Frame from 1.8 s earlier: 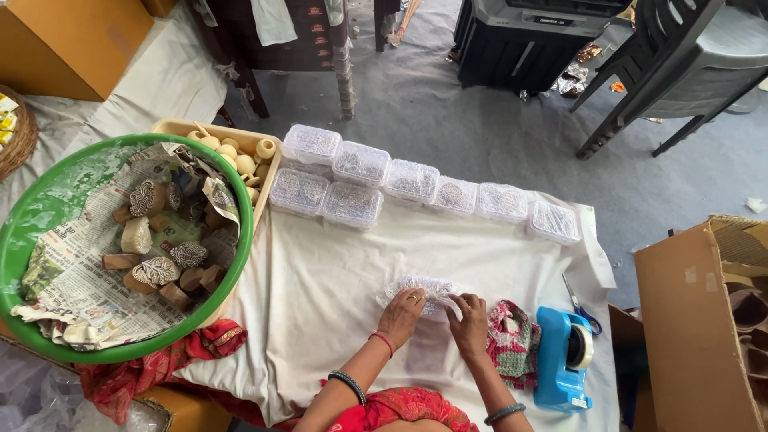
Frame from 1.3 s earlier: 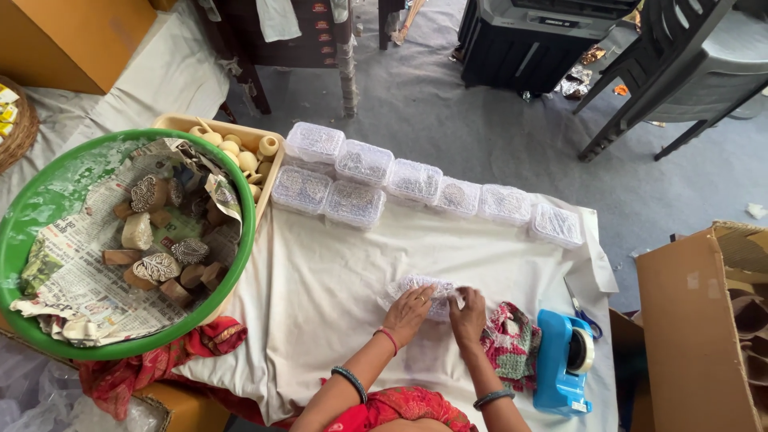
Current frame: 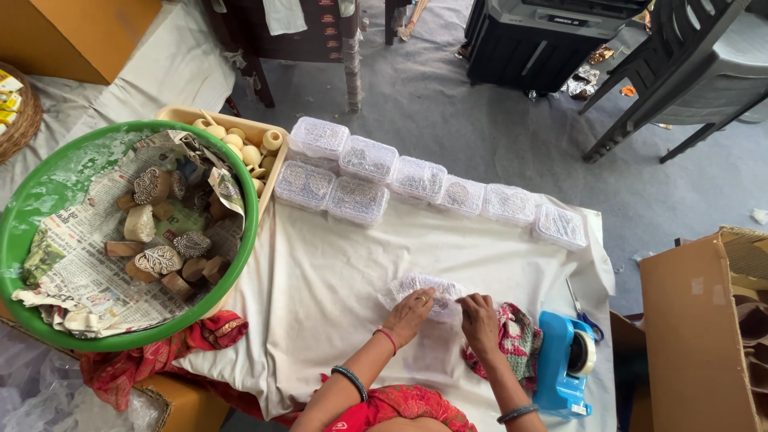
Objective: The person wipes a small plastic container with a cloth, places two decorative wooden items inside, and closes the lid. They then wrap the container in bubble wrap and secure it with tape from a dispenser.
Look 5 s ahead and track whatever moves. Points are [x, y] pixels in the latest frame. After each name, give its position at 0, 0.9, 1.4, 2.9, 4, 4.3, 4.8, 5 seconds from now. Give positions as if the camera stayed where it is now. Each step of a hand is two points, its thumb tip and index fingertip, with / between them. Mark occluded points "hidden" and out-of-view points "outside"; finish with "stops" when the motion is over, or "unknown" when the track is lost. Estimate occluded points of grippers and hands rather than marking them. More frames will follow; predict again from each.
right hand: [464, 306]/[456, 300] [450, 303]/[457, 288] [453, 325]/[445, 304] [586, 384]/[582, 386] [567, 412]/[565, 415] [572, 425]/[576, 427] [459, 306]/[458, 306] [442, 285]/[444, 287]

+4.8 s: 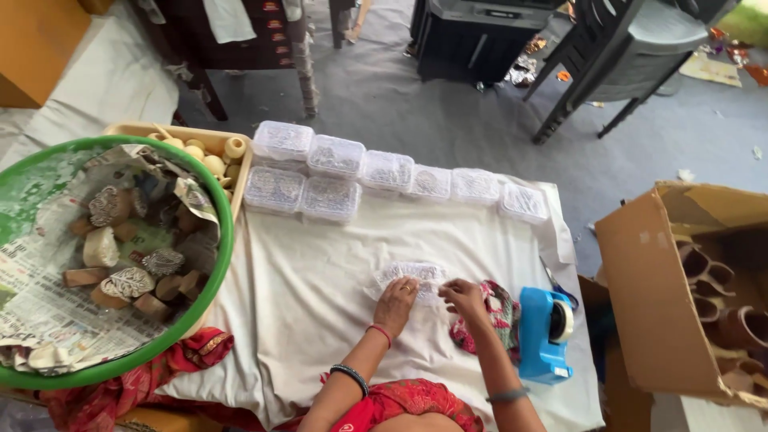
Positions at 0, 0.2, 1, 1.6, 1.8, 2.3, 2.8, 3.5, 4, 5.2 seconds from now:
left hand: [409, 297]/[417, 282] [409, 295]/[417, 282] [407, 296]/[416, 283] [370, 283]/[361, 278] [372, 297]/[359, 272] [374, 277]/[373, 277] [379, 286]/[373, 270] [384, 286]/[381, 269] [382, 288]/[378, 263] [388, 283]/[395, 281]
right hand: [442, 290]/[442, 291] [424, 274]/[425, 275] [426, 289]/[445, 301] [412, 293]/[411, 278] [406, 292]/[412, 280] [400, 308]/[413, 282] [398, 291]/[402, 279] [408, 294]/[402, 285] [394, 294]/[401, 275] [405, 288]/[411, 278]

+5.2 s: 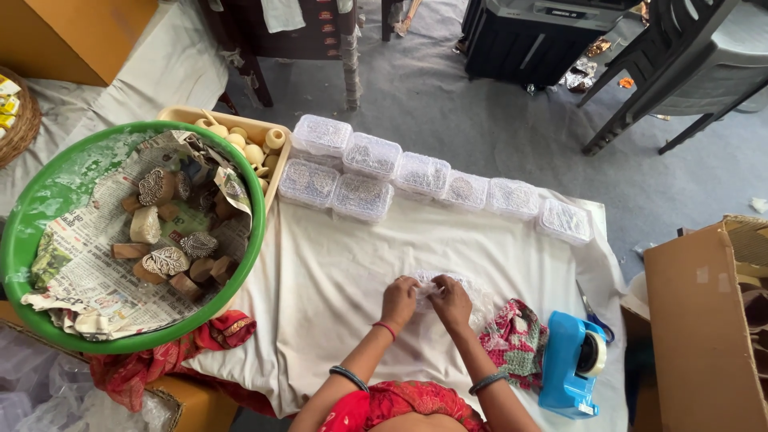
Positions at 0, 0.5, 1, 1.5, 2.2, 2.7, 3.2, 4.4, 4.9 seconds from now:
left hand: [411, 286]/[417, 285] [413, 284]/[413, 268] [411, 299]/[415, 284] [420, 293]/[422, 296] [419, 299]/[420, 297] [420, 293]/[422, 294] [399, 289]/[404, 276] [399, 284]/[406, 279] [416, 274]/[413, 268]
right hand: [428, 293]/[435, 284] [428, 287]/[434, 286] [431, 290]/[435, 289] [431, 290]/[433, 289] [429, 292]/[434, 290] [451, 292]/[452, 284] [437, 304]/[434, 291] [417, 303]/[411, 294] [431, 291]/[431, 284]

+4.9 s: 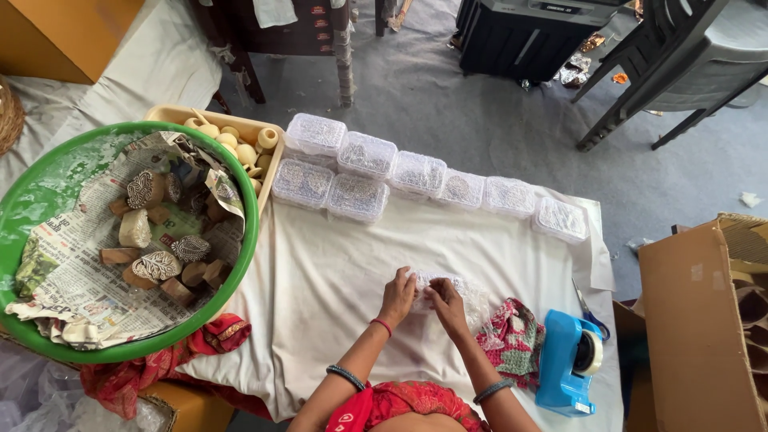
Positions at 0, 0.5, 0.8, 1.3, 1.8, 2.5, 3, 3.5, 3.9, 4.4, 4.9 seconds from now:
left hand: [415, 274]/[411, 268] [411, 301]/[419, 283] [417, 298]/[422, 282] [417, 294]/[419, 277] [418, 300]/[421, 286] [414, 296]/[417, 287] [417, 299]/[418, 286] [412, 296]/[412, 283] stops
right hand: [429, 290]/[429, 283] [426, 284]/[430, 286] [432, 283]/[433, 281] [430, 305]/[425, 288] [431, 302]/[424, 290] [603, 403]/[602, 398] [586, 398]/[580, 397] [590, 387]/[586, 388] [585, 407]/[576, 412] [570, 410]/[562, 412] [512, 368]/[512, 377]

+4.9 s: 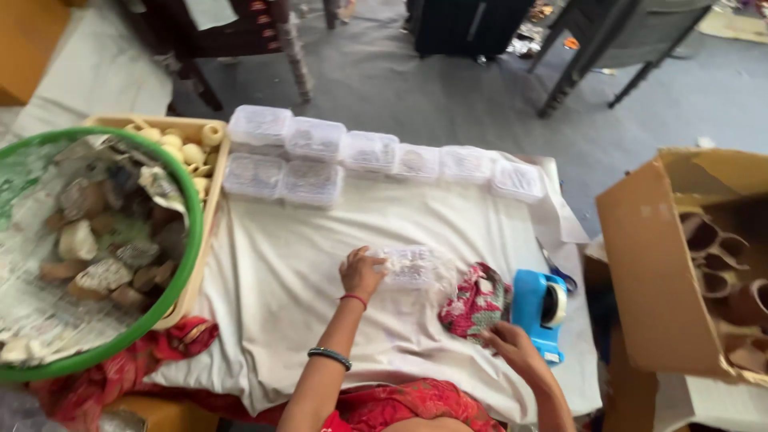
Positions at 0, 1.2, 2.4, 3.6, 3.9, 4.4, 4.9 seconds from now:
small clear plastic container: [403, 268] [404, 263] [419, 269] [423, 272] [421, 273] [394, 260] [386, 262]
bubble wrap sheet: [410, 269] [407, 263] [424, 268] [429, 273] [428, 274] [403, 261] [397, 263]
left hand: [385, 273]/[383, 260] [396, 274]/[396, 260] [396, 278]/[402, 258] [411, 290]/[401, 257] [411, 291]/[400, 255] [381, 282]/[385, 239] [412, 293]/[418, 248]
right hand: [484, 333]/[486, 342] [402, 266]/[416, 246] [405, 289]/[406, 256] [447, 275]/[446, 271] [455, 294]/[459, 283] [460, 305]/[463, 289] [411, 300]/[427, 283]

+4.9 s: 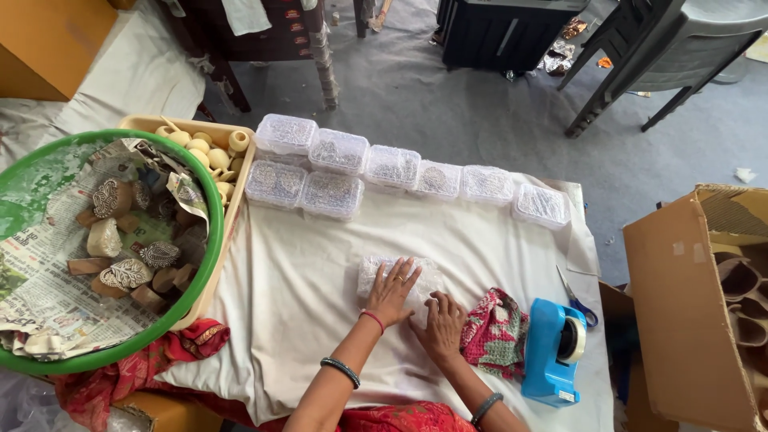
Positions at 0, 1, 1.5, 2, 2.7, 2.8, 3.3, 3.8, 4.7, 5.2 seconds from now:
left hand: [413, 311]/[419, 265] [417, 284]/[416, 266] stops
right hand: [411, 319]/[427, 302] [427, 265]/[430, 254] [433, 265]/[448, 254] [444, 295]/[448, 297] [467, 365]/[471, 366] [495, 409]/[501, 410] [489, 397]/[495, 373] [425, 272]/[435, 263] [428, 260]/[435, 249] [425, 277]/[420, 269]

